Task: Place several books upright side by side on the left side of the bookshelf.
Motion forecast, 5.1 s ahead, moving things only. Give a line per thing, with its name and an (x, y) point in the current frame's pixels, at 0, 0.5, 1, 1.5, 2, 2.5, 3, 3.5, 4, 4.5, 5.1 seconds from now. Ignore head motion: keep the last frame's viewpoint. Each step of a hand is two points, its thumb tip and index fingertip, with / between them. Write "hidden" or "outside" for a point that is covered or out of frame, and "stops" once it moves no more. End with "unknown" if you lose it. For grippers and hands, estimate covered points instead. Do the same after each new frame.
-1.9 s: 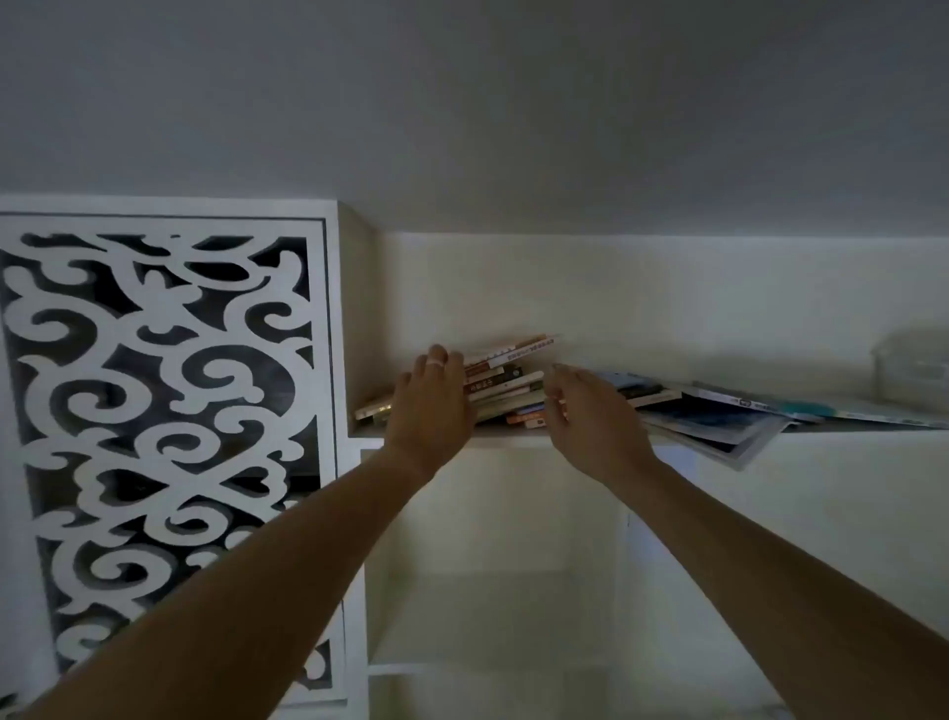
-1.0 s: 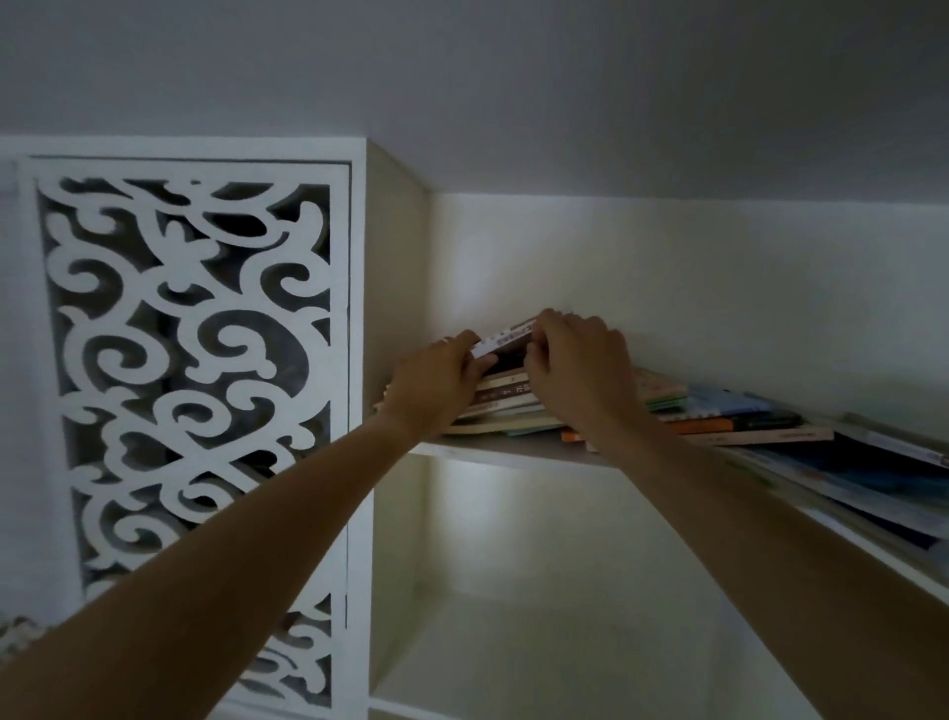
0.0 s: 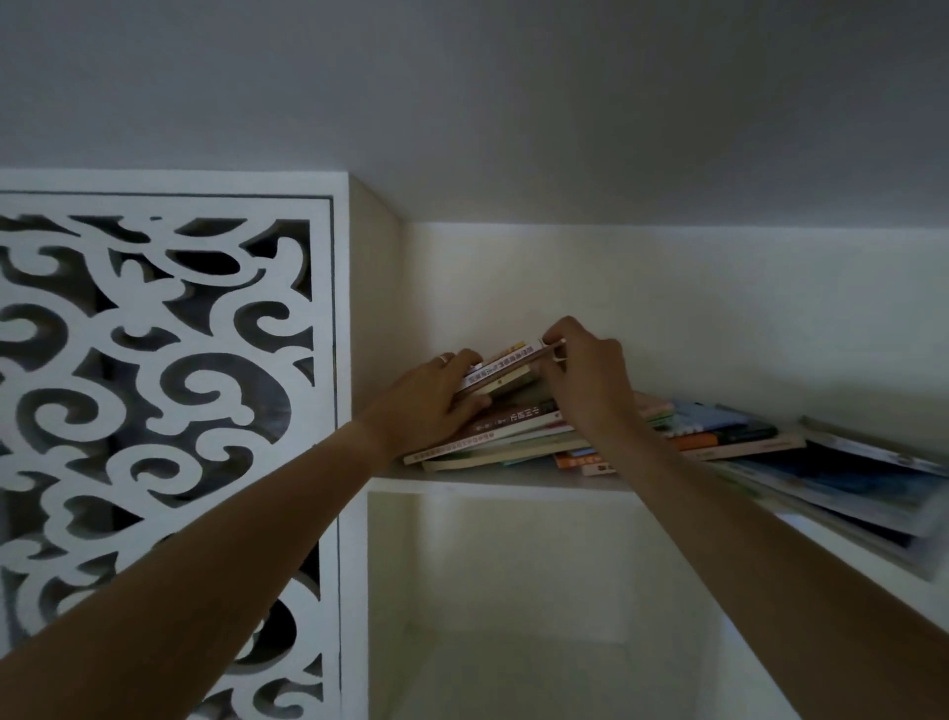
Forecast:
bunch of white, brown and yellow books: (489, 371) (461, 352) (401, 323) (384, 338) (393, 342) (369, 351) stops
pair of dark and cream books: (497, 426) (497, 426) (484, 431) (493, 430) (505, 402) (454, 338) (408, 339) stops
thin pink booklet: hidden hidden hidden hidden hidden (556, 412) (556, 412) (556, 412) (510, 430) (512, 400) (451, 349)
left hand: (492, 397)/(484, 361) (464, 376)/(455, 347) (408, 357)/(395, 304) (470, 380)/(448, 396) (497, 422)/(457, 415) (454, 392)/(430, 365) (416, 400)/(396, 346) (437, 408)/(395, 343) (454, 415)/(422, 406) (478, 415)/(447, 404) (471, 403)/(446, 372)
right hand: (539, 356)/(546, 343) (505, 341)/(523, 298) (461, 403)/(455, 396) (507, 444)/(506, 408) (517, 400)/(547, 328) (442, 366)/(496, 295) (408, 371)/(422, 304) (398, 392)/(414, 329) (522, 441)/(531, 420) (552, 399)/(555, 397) (438, 385)/(460, 288)

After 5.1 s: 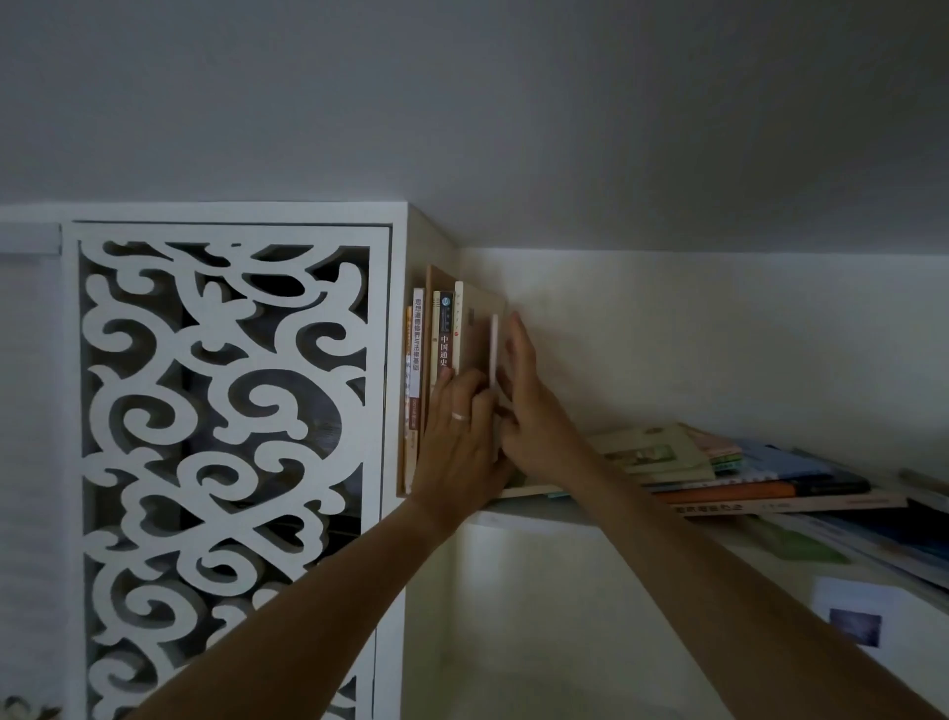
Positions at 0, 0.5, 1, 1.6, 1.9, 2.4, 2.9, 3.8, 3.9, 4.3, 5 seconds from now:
thin pink booklet: (498, 379) (479, 377) (468, 372) stops
thin pale green book: (623, 460) (623, 460) (617, 468) (566, 405) (502, 365) (486, 366) (479, 360) stops
bunch of colorful thin booklets: (718, 453) (718, 453) (718, 453) (718, 453) (718, 453) (718, 453) (612, 465) (535, 371) (519, 377) (496, 378) (505, 374)
bunch of orange, blue and pink books: (771, 484) (771, 484) (771, 484) (771, 484) (771, 484) (771, 484) (771, 484) (771, 484) (771, 484) (771, 484) (756, 503)
left hand: (518, 430)/(494, 397) (497, 424)/(495, 394) (490, 425)/(494, 391) (526, 430)/(503, 385) (520, 424)/(486, 364) (498, 421)/(485, 368) (491, 421)/(483, 370) (501, 415)/(486, 365) (508, 416)/(490, 363) (509, 419)/(486, 364) (513, 434)/(530, 383)
right hand: (485, 411)/(510, 314) (500, 455)/(489, 413) (612, 466)/(659, 411) (574, 423)/(567, 378) (502, 405)/(491, 344) (497, 463)/(492, 368) (600, 493)/(597, 450) (536, 343)/(549, 350) (507, 351)/(518, 357) (495, 379)/(495, 358) (631, 516)/(625, 476)

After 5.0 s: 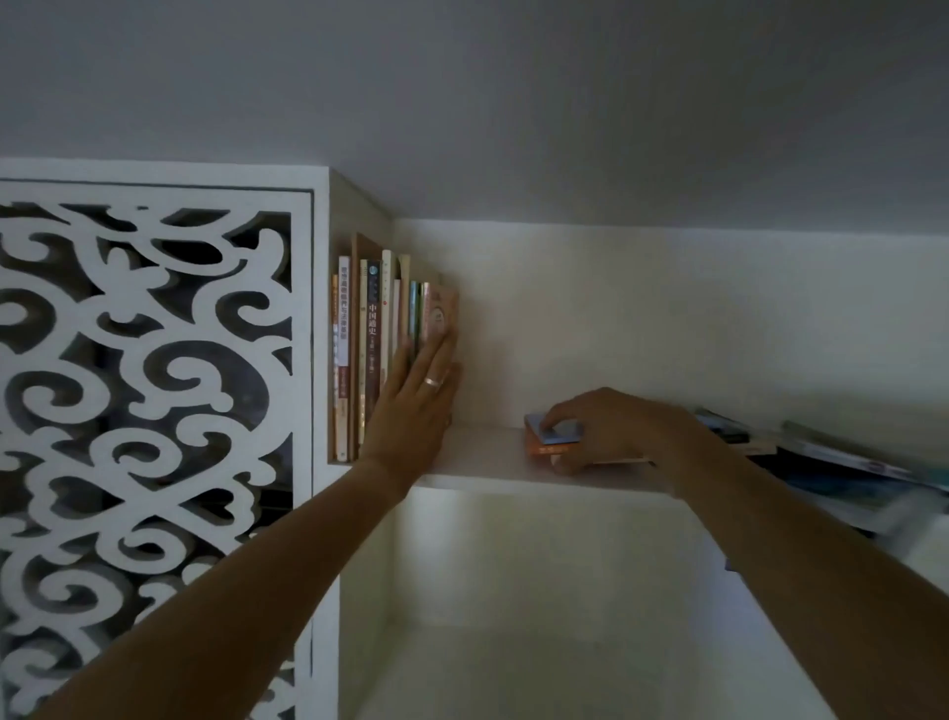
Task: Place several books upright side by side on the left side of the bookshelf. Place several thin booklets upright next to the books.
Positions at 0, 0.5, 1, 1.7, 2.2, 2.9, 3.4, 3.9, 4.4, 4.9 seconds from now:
bunch of orange, blue and pink books: (630, 441) (632, 416) (484, 327) (463, 360) (448, 341) (442, 339) (431, 342) stops
bunch of green and white books: (845, 482) (845, 482) (845, 482) (845, 482) (845, 482) (845, 482) (816, 489) (814, 469) (804, 473) (802, 473)
left hand: (445, 401)/(460, 351) (454, 410)/(458, 359) (448, 394)/(448, 350) (461, 392)/(430, 328) (458, 399)/(466, 366) (457, 402)/(461, 360) (475, 407)/(464, 355) (478, 417)/(466, 366) (477, 415)/(471, 356) (478, 417)/(470, 359)
right hand: (551, 470)/(549, 436) (603, 424)/(586, 386) (455, 335)/(486, 313) (450, 434)/(468, 325) (408, 463)/(436, 386) (528, 462)/(544, 435) (729, 514)/(694, 448) (660, 436)/(688, 447) (749, 569)/(654, 437) (732, 520)/(681, 444)

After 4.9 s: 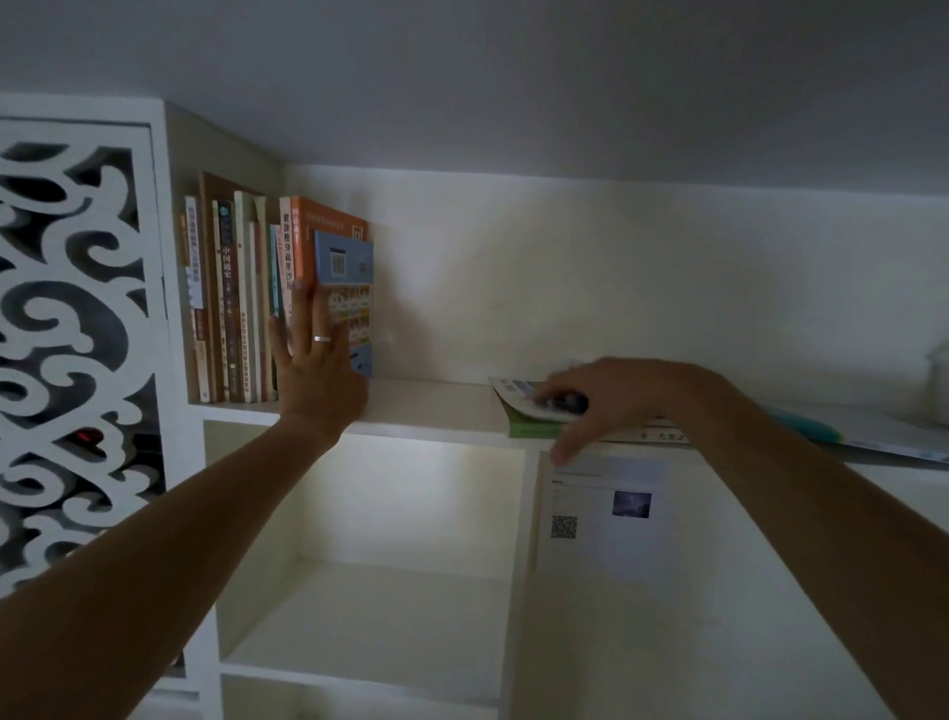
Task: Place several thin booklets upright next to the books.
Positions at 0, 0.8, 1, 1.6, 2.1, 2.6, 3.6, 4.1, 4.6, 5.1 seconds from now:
bunch of green and white books: (615, 413) (620, 399) (620, 400) (519, 346) (382, 278) (350, 306) (342, 296) (356, 288) (354, 289) (348, 289)
large white and teal book: (853, 432) (853, 432) (853, 432) (853, 432) (853, 432) (853, 432) (853, 432) (839, 432) (683, 443) (507, 350)
left hand: (350, 363)/(339, 306) (343, 365)/(333, 315) (342, 366)/(335, 316) (359, 348)/(327, 294) (363, 333)/(348, 311) (357, 332)/(323, 287) (368, 343)/(359, 293) (368, 343)/(362, 303) (368, 341)/(360, 308) (367, 350)/(366, 305)
right hand: (552, 456)/(534, 389) (555, 408)/(534, 343) (561, 411)/(524, 339) (482, 334)/(495, 305) (368, 231)/(405, 233) (367, 340)/(394, 310) (362, 401)/(373, 411) (684, 434)/(754, 421) (517, 474)/(531, 391) (493, 328)/(495, 344)

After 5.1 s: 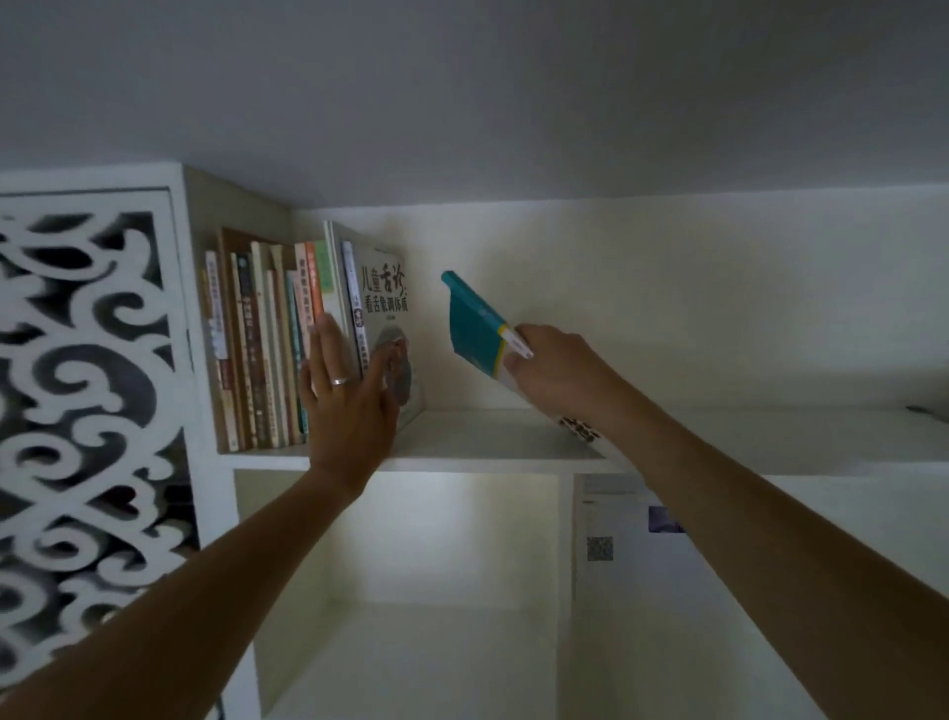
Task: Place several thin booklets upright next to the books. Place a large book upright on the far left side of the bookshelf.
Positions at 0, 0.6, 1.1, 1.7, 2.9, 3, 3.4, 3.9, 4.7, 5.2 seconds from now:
bunch of green and white books: (368, 327) (304, 298) stops
large white and teal book: (541, 379) (333, 307) (316, 297) (276, 271) (400, 310) (396, 300) (389, 269) (396, 270) (232, 292) (176, 324)
left hand: (388, 385)/(385, 340) (389, 386)/(375, 338) (383, 385)/(368, 337) (386, 379)/(353, 326) (439, 318)/(432, 313) (430, 308)/(425, 305) (412, 297)/(406, 296) (416, 319)/(410, 317) (322, 357)/(283, 296) (258, 368)/(244, 298)
right hand: (515, 353)/(519, 370) (334, 341)/(360, 287) (379, 423)/(401, 349) (408, 405)/(421, 366) (455, 263)/(471, 194) (485, 264)/(507, 205) (456, 322)/(457, 303) (462, 338)/(462, 316) (367, 355)/(379, 328) (370, 355)/(374, 334)

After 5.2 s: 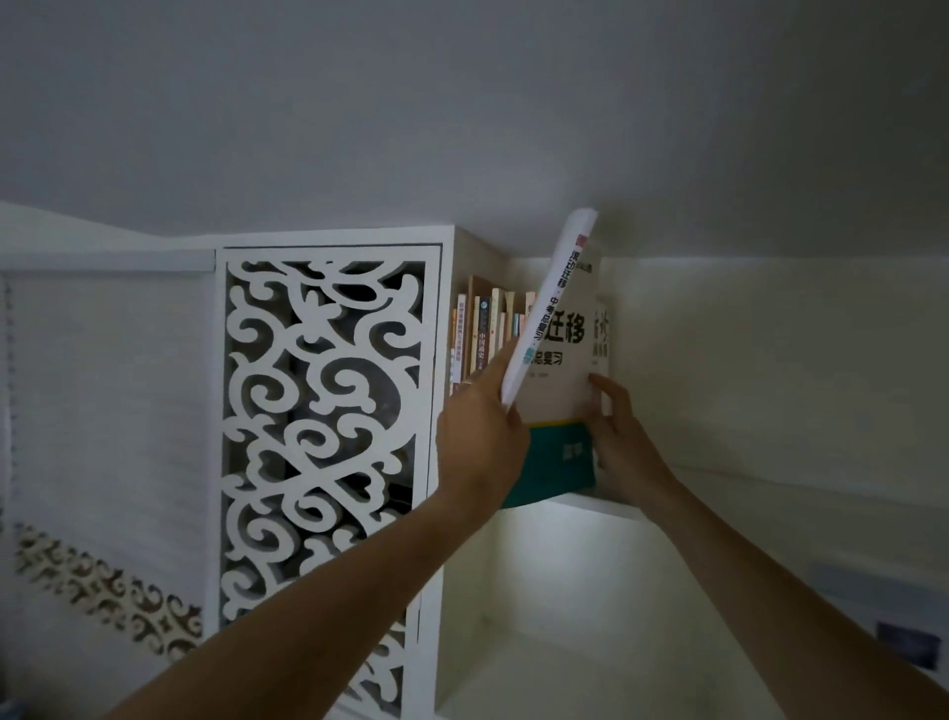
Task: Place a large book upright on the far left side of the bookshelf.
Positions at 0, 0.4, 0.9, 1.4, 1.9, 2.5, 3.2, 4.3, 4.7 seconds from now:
bunch of white, brown and yellow books: (466, 344) (466, 344) (466, 344) (466, 344) (477, 367) (474, 371) (510, 373) stops
pair of dark and cream books: (488, 334) (488, 334) (488, 334) (488, 334) (496, 359) (491, 363) (534, 364) stops
bunch of colorful thin booklets: (517, 375) (517, 375) (517, 375) (517, 375) (528, 351) (520, 356) (561, 350) stops
bunch of orange, blue and pink books: (545, 371) (545, 371) (545, 371) (545, 371) (536, 353) (532, 355) (574, 359) stops
bunch of green and white books: (599, 349) (563, 359) (535, 374) (551, 379) (573, 376) (584, 377) (630, 381) (622, 370) (612, 368)
large white and teal book: (552, 371) (421, 368) (384, 379) (385, 378) (389, 377) (397, 377) (457, 373) (484, 350) (473, 345)
left hand: (508, 399)/(506, 338) (365, 404)/(366, 338) (337, 419)/(336, 353) (342, 416)/(339, 353) (342, 417)/(336, 354) (352, 424)/(349, 358) (418, 394)/(425, 354) (504, 378)/(491, 342) (504, 399)/(485, 344)
right hand: (587, 398)/(589, 378) (479, 385)/(578, 353) (429, 392)/(558, 358) (436, 400)/(554, 359) (459, 402)/(550, 345) (453, 407)/(547, 344) (490, 410)/(584, 347) (491, 412)/(579, 352) (492, 417)/(578, 353)

